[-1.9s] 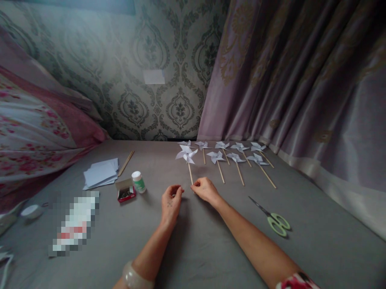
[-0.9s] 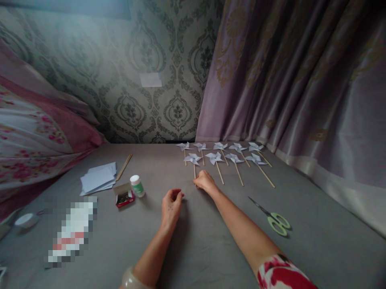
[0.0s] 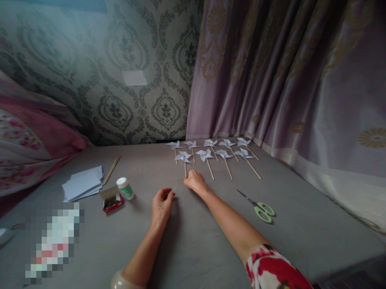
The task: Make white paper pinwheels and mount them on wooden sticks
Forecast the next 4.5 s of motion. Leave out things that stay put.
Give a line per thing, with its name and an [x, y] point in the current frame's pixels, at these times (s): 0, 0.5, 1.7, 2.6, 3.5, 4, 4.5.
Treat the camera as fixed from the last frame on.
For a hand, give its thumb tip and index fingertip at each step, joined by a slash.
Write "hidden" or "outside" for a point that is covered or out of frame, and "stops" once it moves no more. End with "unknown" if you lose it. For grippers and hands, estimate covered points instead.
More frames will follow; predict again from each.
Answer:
square white paper sheet: [83, 182] [83, 182] [83, 182] [83, 182] [84, 183] [53, 165] [147, 171]
left hand: [174, 191]/[172, 189] [175, 195]/[176, 192] [170, 198]/[174, 196] [76, 199]/[79, 191] [78, 195]/[82, 194] [39, 178]/[41, 174] [138, 182]/[140, 182]
right hand: [185, 178]/[187, 178] [188, 184]/[189, 183] [189, 185]/[189, 184] [193, 194]/[194, 195] [193, 194]/[193, 195] [193, 193]/[193, 195] [194, 190]/[195, 193]

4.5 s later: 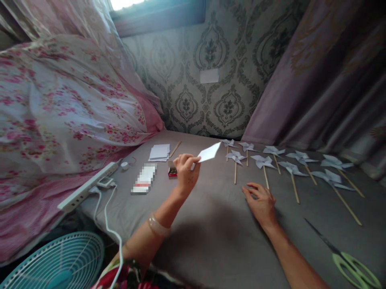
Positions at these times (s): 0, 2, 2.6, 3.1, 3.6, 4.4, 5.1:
square white paper sheet: [209, 153] [230, 187] [230, 183] [227, 169] [238, 173] [225, 165] [227, 169]
scissors with light green handles: [339, 256] [339, 256] [311, 228] [283, 199] [260, 191] [249, 203] [240, 210]
left hand: [198, 159]/[199, 160] [230, 191]/[226, 193] [228, 188]/[223, 192] [227, 177]/[220, 180] [240, 185]/[233, 183] [230, 179]/[224, 183] [233, 183]/[228, 187]

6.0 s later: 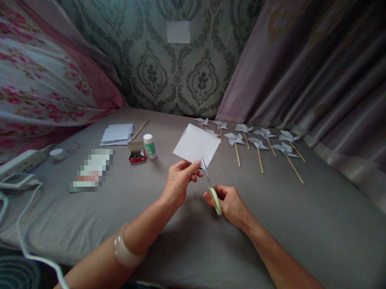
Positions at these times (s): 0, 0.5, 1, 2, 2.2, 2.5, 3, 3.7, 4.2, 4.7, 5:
square white paper sheet: [197, 146] [197, 146] [197, 145] [201, 147] [201, 147] [201, 148] [204, 149] [202, 150] [202, 150] [199, 144] [210, 159]
scissors with light green handles: [211, 189] [211, 189] [212, 188] [212, 187] [213, 187] [213, 186] [214, 186] [214, 186] [214, 186] [229, 173] [243, 167]
left hand: [204, 162]/[198, 168] [204, 161]/[200, 167] [204, 162]/[200, 167] [207, 164]/[204, 171] [207, 164]/[204, 170] [208, 163]/[204, 171] [209, 164]/[205, 172] [208, 164]/[204, 171] [208, 165]/[205, 171] [194, 159]/[192, 162] [203, 169]/[203, 168]
right hand: [201, 195]/[211, 202] [201, 194]/[213, 203] [201, 194]/[214, 203] [202, 192]/[213, 201] [203, 191]/[214, 201] [203, 191]/[215, 201] [203, 191]/[214, 201] [204, 191]/[214, 201] [204, 190]/[216, 201] [218, 178]/[217, 179] [232, 166]/[230, 175]

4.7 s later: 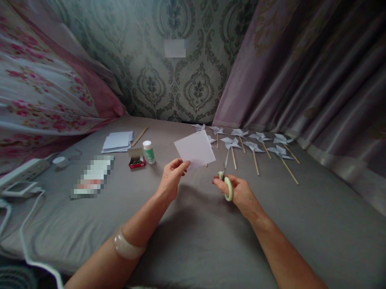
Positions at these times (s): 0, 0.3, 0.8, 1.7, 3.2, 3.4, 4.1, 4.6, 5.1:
square white paper sheet: [195, 149] [206, 163] [212, 171] [209, 162] [195, 151] stops
scissors with light green handles: [224, 176] [238, 169] [238, 171] [239, 170] [211, 189] stops
left hand: [191, 163]/[189, 166] [200, 173]/[200, 172] [203, 170]/[202, 173] [212, 178]/[206, 183] [202, 166]/[199, 171] stops
right hand: [214, 181]/[214, 182] [227, 169]/[226, 177] [224, 175]/[232, 183] [226, 171]/[227, 179] [202, 195]/[212, 204] [202, 195]/[212, 204] [201, 194]/[213, 204] stops

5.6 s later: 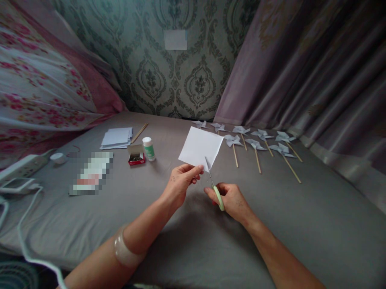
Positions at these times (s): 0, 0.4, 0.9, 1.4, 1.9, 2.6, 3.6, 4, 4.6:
square white paper sheet: [201, 149] [203, 149] [202, 150] [202, 150] [202, 149] [210, 165] [214, 174] [215, 170] [218, 165]
scissors with light green handles: [214, 186] [215, 185] [215, 186] [215, 186] [214, 186] [245, 166] [241, 169] [243, 168] [247, 167]
left hand: [205, 167]/[202, 172] [207, 168]/[204, 173] [206, 168]/[203, 173] [206, 168]/[203, 173] [205, 167]/[203, 173] [201, 174]/[205, 171] [202, 166]/[201, 171] [203, 165]/[198, 169] [218, 181]/[210, 187]
right hand: [203, 191]/[214, 201] [203, 190]/[214, 200] [204, 190]/[215, 201] [205, 190]/[215, 201] [204, 191]/[213, 200] [235, 165]/[230, 172] [230, 173]/[233, 180] [230, 172]/[234, 180] [234, 168]/[237, 177]

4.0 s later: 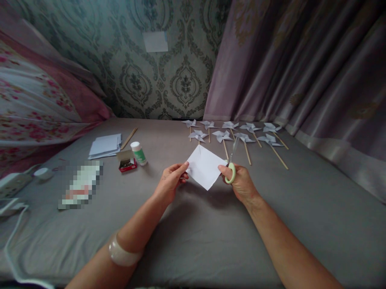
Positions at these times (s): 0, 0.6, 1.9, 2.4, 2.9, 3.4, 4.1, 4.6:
square white paper sheet: [204, 167] [207, 162] [183, 146] stops
scissors with light green handles: [230, 162] [235, 161] [204, 186] stops
left hand: [192, 163]/[189, 168] [207, 177]/[201, 184] [191, 161]/[190, 168] stops
right hand: [218, 167]/[224, 175] [222, 163]/[227, 172] [194, 189]/[204, 200] [192, 190]/[204, 202] [192, 191]/[204, 202] [192, 191]/[205, 201] stops

